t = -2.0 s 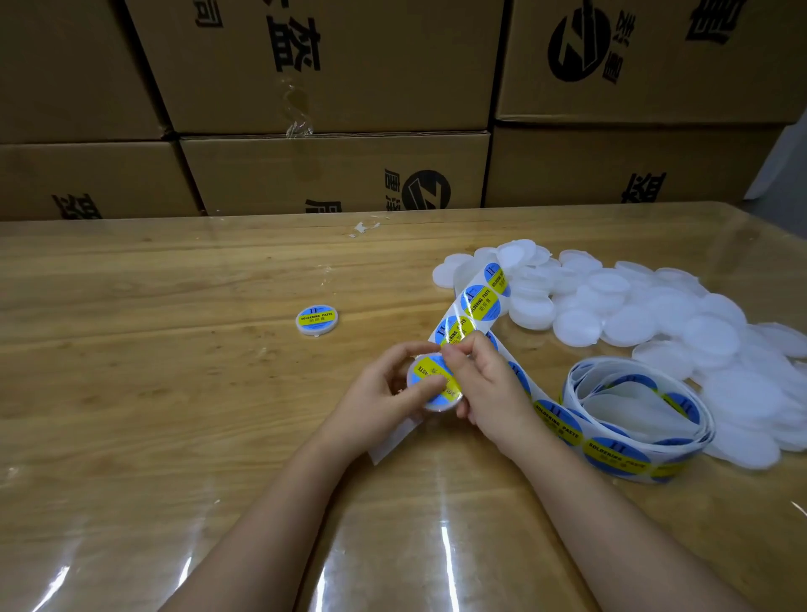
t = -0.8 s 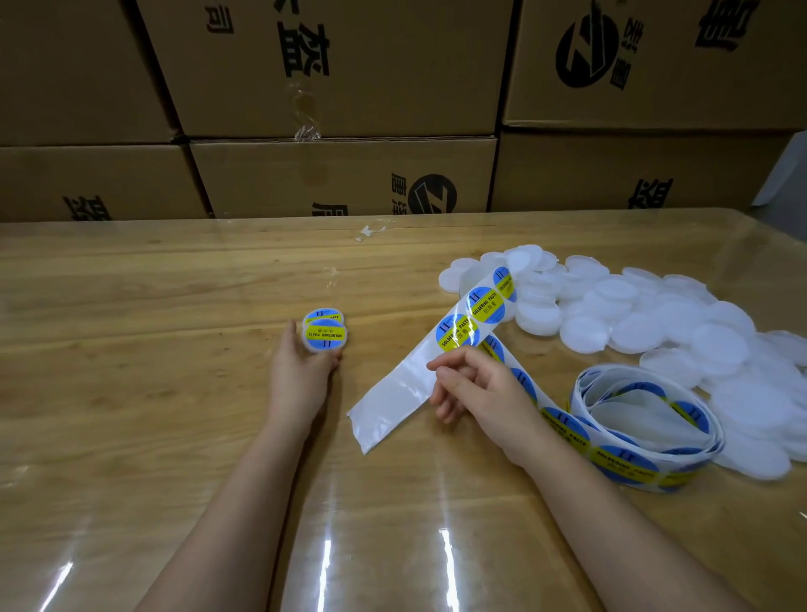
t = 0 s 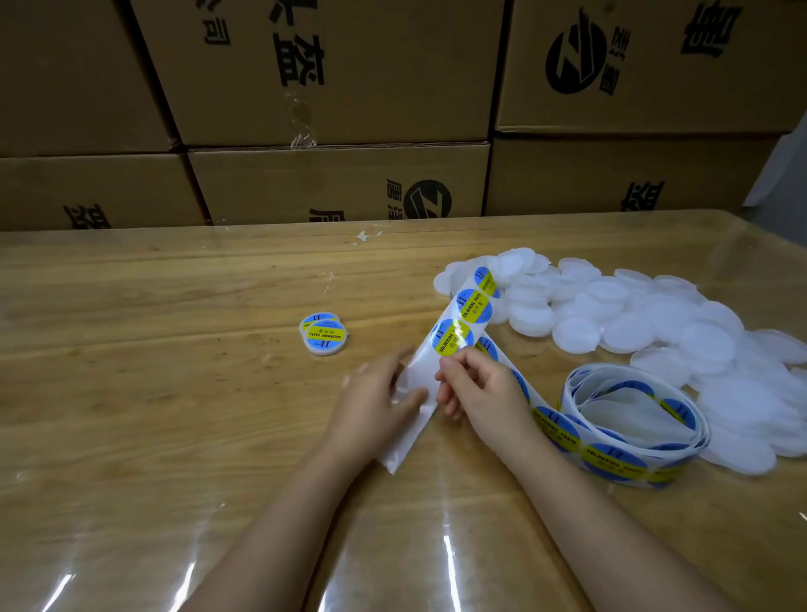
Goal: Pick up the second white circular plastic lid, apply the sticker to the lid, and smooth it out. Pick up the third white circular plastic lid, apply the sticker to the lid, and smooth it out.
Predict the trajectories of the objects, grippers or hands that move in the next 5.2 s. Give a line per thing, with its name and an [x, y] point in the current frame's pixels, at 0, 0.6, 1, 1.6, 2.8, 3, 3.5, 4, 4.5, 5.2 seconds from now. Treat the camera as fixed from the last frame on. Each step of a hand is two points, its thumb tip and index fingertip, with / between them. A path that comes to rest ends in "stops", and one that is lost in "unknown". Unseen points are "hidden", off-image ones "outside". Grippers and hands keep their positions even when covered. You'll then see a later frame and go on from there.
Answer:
rolled strip of blue and yellow stickers: [494, 356] [488, 328] [483, 357] [479, 363] [477, 391] [480, 395] [479, 350] [474, 344] [478, 343] [482, 335]
round blue and yellow sticker: [451, 338] [440, 355] [429, 337] [448, 338] [433, 382] [433, 389] [406, 391] [402, 391] [419, 389] [461, 326]
left hand: [423, 387]/[415, 346] [385, 385]/[412, 357] [377, 370]/[389, 337] [394, 368]/[414, 335] [396, 337]/[395, 336] [410, 338]/[409, 337] [394, 335]/[405, 347] [396, 336]/[406, 340] [386, 347]/[389, 336] [375, 340]/[387, 340]
right hand: [442, 359]/[439, 380] [458, 352]/[457, 354] [562, 354]/[556, 344] [573, 327]/[569, 315] [438, 345]/[416, 326] [438, 355]/[421, 335] [382, 398]/[403, 389] [397, 392]/[401, 386] [427, 381]/[427, 390] [481, 327]/[477, 332]

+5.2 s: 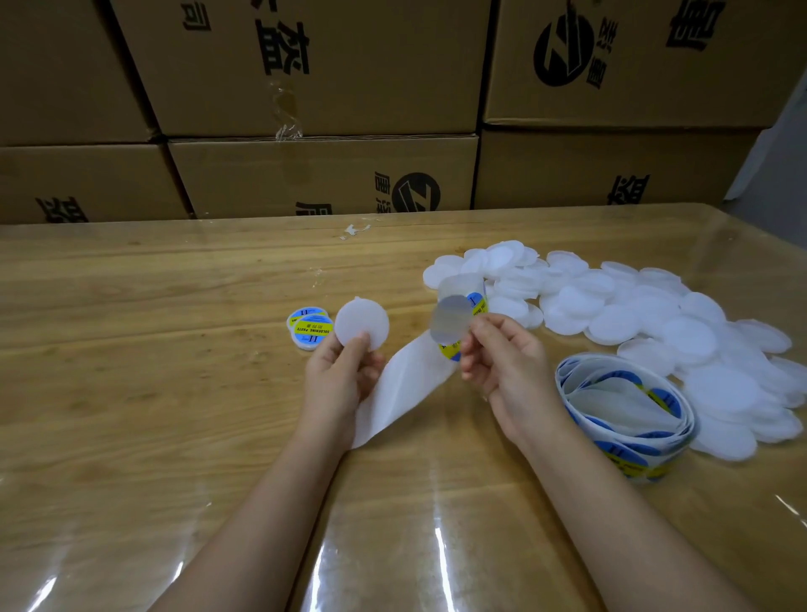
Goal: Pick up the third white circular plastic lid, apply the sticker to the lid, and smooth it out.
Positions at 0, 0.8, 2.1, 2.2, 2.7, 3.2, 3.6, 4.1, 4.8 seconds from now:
white round plastic lid: [361, 324] [393, 317] [402, 335] [402, 335] [422, 347] [424, 348] [424, 350] [425, 352] [427, 362]
rolled strip of blue and yellow stickers: [472, 328] [478, 309] stops
round blue and yellow sticker: [450, 319] [460, 302] [423, 346] [425, 346] [427, 347] [427, 348] [425, 350] [426, 352] [427, 362]
left hand: [363, 335]/[376, 334] [383, 325]/[381, 303] [398, 342]/[410, 353] [398, 341]/[412, 350] [415, 357]/[400, 314] [418, 360]/[412, 320] [418, 359]/[412, 321] [420, 360]/[415, 322] [421, 364]/[420, 328]
right hand: [471, 320]/[467, 324] [480, 312]/[475, 315] [440, 342]/[441, 332] [440, 343]/[442, 332] [443, 338]/[448, 335] [440, 342]/[445, 339] [439, 345]/[444, 342] [440, 346]/[445, 344] [439, 343]/[455, 353]

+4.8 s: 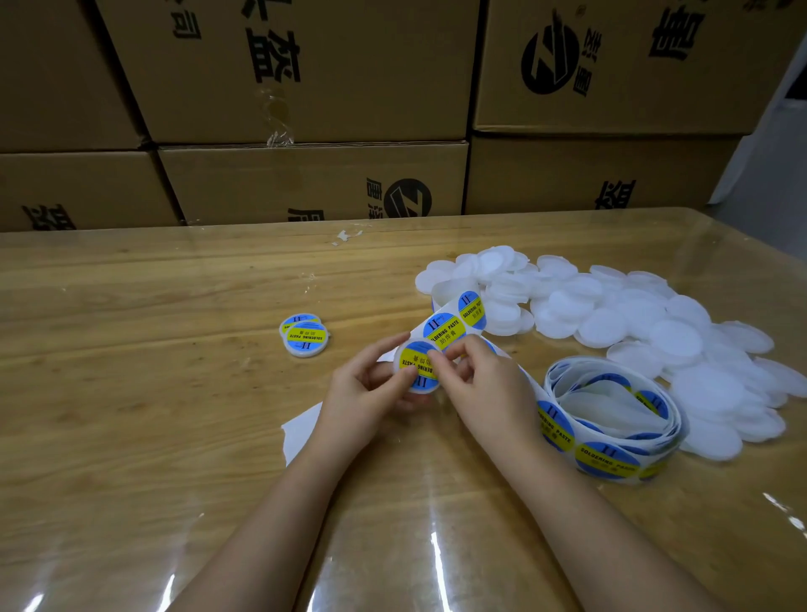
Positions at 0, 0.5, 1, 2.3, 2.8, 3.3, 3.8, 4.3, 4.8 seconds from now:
white round plastic lid: [420, 367] [406, 354] [407, 382] [382, 388] [411, 350] [400, 360] [405, 382] [403, 368] [403, 373]
round blue and yellow sticker: [420, 367] [406, 354] [407, 382] [382, 388] [411, 350] [400, 360] [405, 382] [403, 368] [403, 373]
left hand: [414, 369]/[413, 334] [387, 348]/[397, 357] [385, 340]/[402, 380] [372, 329]/[403, 375] [408, 371]/[398, 335] [385, 351]/[390, 346] [393, 351]/[401, 364] [406, 359]/[410, 348] [384, 348]/[404, 360]
right hand: [431, 349]/[447, 358] [413, 369]/[417, 334] [424, 359]/[427, 361] [402, 380]/[383, 356] [407, 366]/[419, 327] [413, 365]/[410, 344] [412, 358]/[425, 369] [409, 367]/[406, 348] [405, 369]/[403, 352]

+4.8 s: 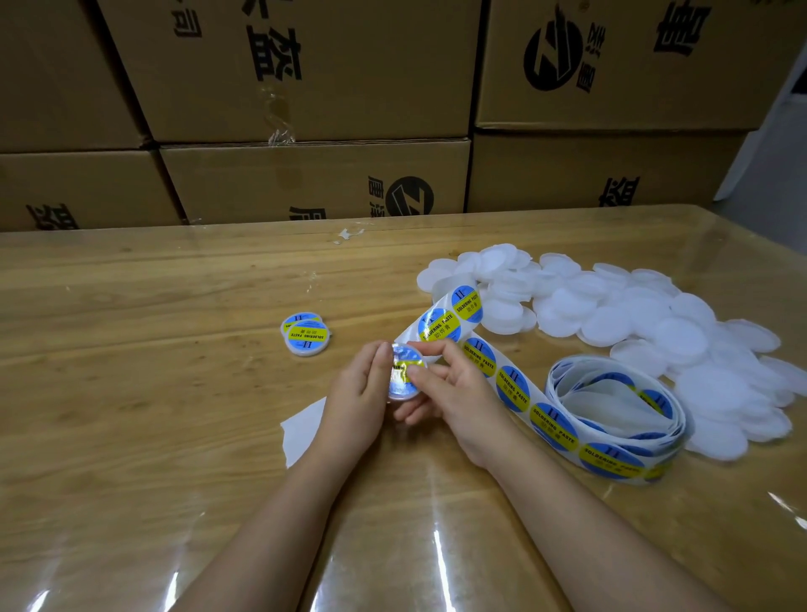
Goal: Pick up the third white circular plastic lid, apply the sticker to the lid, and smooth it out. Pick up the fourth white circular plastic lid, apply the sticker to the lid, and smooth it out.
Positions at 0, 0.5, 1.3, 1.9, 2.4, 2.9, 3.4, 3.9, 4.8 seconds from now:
white round plastic lid: [403, 372] [413, 380] [402, 366] [325, 338] stops
white round plastic lid: hidden hidden hidden hidden hidden hidden hidden [499, 333] [543, 303]
rolled strip of blue and yellow stickers: [479, 353] [479, 353] [479, 353] [479, 353] [479, 353] [472, 356] [466, 369] [465, 375] [502, 448]
round blue and yellow sticker: [403, 372] [413, 380] [402, 366] [325, 337] stops
left hand: [385, 347]/[405, 359] [398, 351]/[413, 368] [388, 356]/[393, 345] [294, 350]/[279, 321] [358, 349]/[378, 335] [414, 395]/[423, 348] [400, 394]/[406, 352] [360, 342]/[371, 327] [279, 279]/[293, 291]
right hand: [406, 368]/[404, 351] [417, 348]/[419, 363] [422, 356]/[406, 340] [413, 368]/[395, 369] [490, 328]/[479, 317] [516, 343]/[506, 338] [515, 349]/[504, 344] [516, 343]/[510, 349] [514, 332]/[521, 335]

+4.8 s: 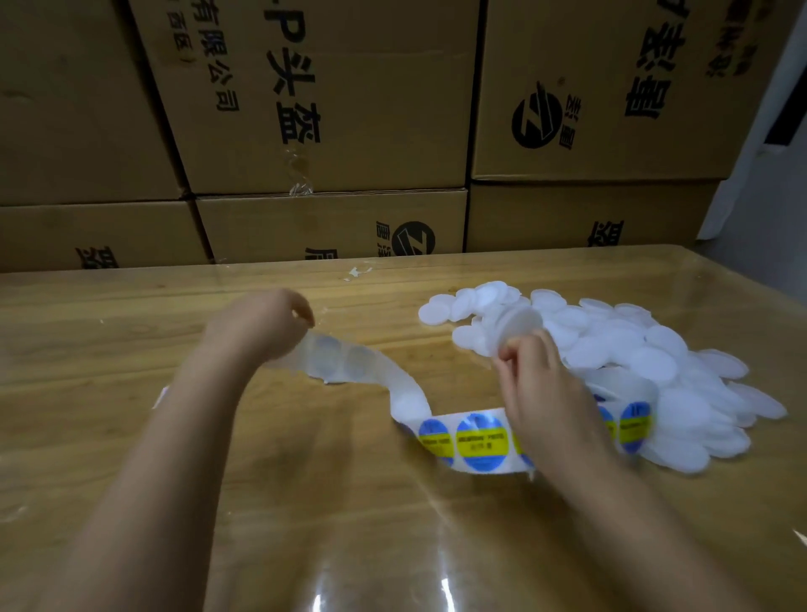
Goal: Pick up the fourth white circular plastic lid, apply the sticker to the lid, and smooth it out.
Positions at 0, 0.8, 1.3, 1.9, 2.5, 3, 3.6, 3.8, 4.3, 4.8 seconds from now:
white round plastic lid: [517, 331] [625, 368] [618, 371] [644, 377] [580, 422] [608, 353] [631, 339] [675, 352] [383, 432] [411, 420]
white round plastic lid: [503, 326] [566, 353] [604, 370] [630, 374] [556, 416] hidden hidden hidden hidden hidden
rolled strip of blue and yellow stickers: [477, 442] [525, 519] [540, 517] [549, 518] [514, 432] [544, 518] [513, 569] [557, 592] [589, 533] [555, 487]
round blue and yellow sticker: hidden hidden [445, 503] hidden hidden hidden hidden hidden hidden [411, 459]
left hand: [300, 312]/[311, 321] [371, 350]/[390, 355] [457, 463]/[454, 413] [467, 480]/[480, 450] [400, 397]/[412, 411] [454, 446]/[474, 418] [428, 461]/[438, 461] [394, 451]/[418, 457] [410, 468]/[412, 452] [380, 375]/[396, 422]
right hand: [493, 355]/[501, 358] [605, 400]/[609, 414] [602, 402]/[613, 408] [622, 402]/[629, 413] [569, 455]/[573, 467] [595, 387]/[589, 385] [643, 363]/[640, 367] [674, 380]/[674, 387] [395, 447]/[388, 445] [433, 411]/[419, 418]

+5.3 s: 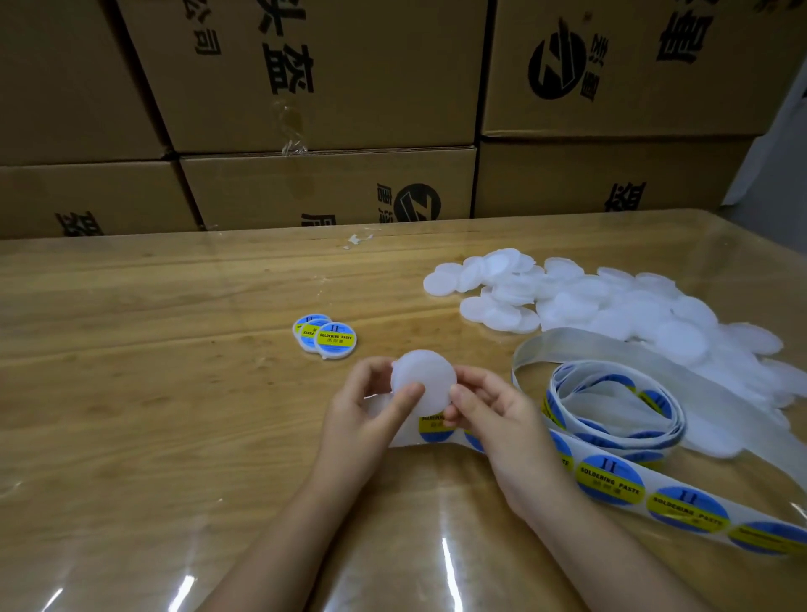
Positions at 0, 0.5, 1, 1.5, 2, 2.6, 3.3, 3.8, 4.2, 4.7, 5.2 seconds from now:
white round plastic lid: [424, 382] [458, 373] [451, 377] [437, 387] [411, 387] [427, 369] [416, 365] [410, 361] [401, 352] [364, 319] [446, 377]
white round plastic lid: hidden [446, 373] [386, 349] [379, 374] stops
rolled strip of blue and yellow stickers: [605, 480] [612, 488] [612, 488] [612, 488] [612, 501] [600, 489] [561, 461] [551, 452] [590, 448] [613, 466] [613, 466]
round blue and yellow sticker: [436, 425] [438, 408] [438, 408] [451, 398] [463, 389] [433, 417] [415, 428] [415, 428] [443, 396] [480, 350] [471, 370]
left hand: [420, 387]/[408, 375] [447, 421]/[439, 366] [402, 373]/[382, 338] [375, 372]/[370, 360] [412, 376]/[406, 392] [413, 375]/[424, 354] [410, 367]/[409, 379] [401, 365]/[400, 379] [390, 360]/[399, 371] [358, 331]/[365, 348] [435, 388]/[453, 388]
right hand: [448, 388]/[439, 373] [437, 401]/[448, 402] [437, 398]/[448, 402] [442, 392]/[445, 396] [463, 387]/[476, 335] [458, 418]/[454, 411] [422, 424]/[436, 409] [412, 432]/[415, 432] [455, 392]/[453, 396] [500, 359]/[489, 351] [485, 365]/[492, 345]

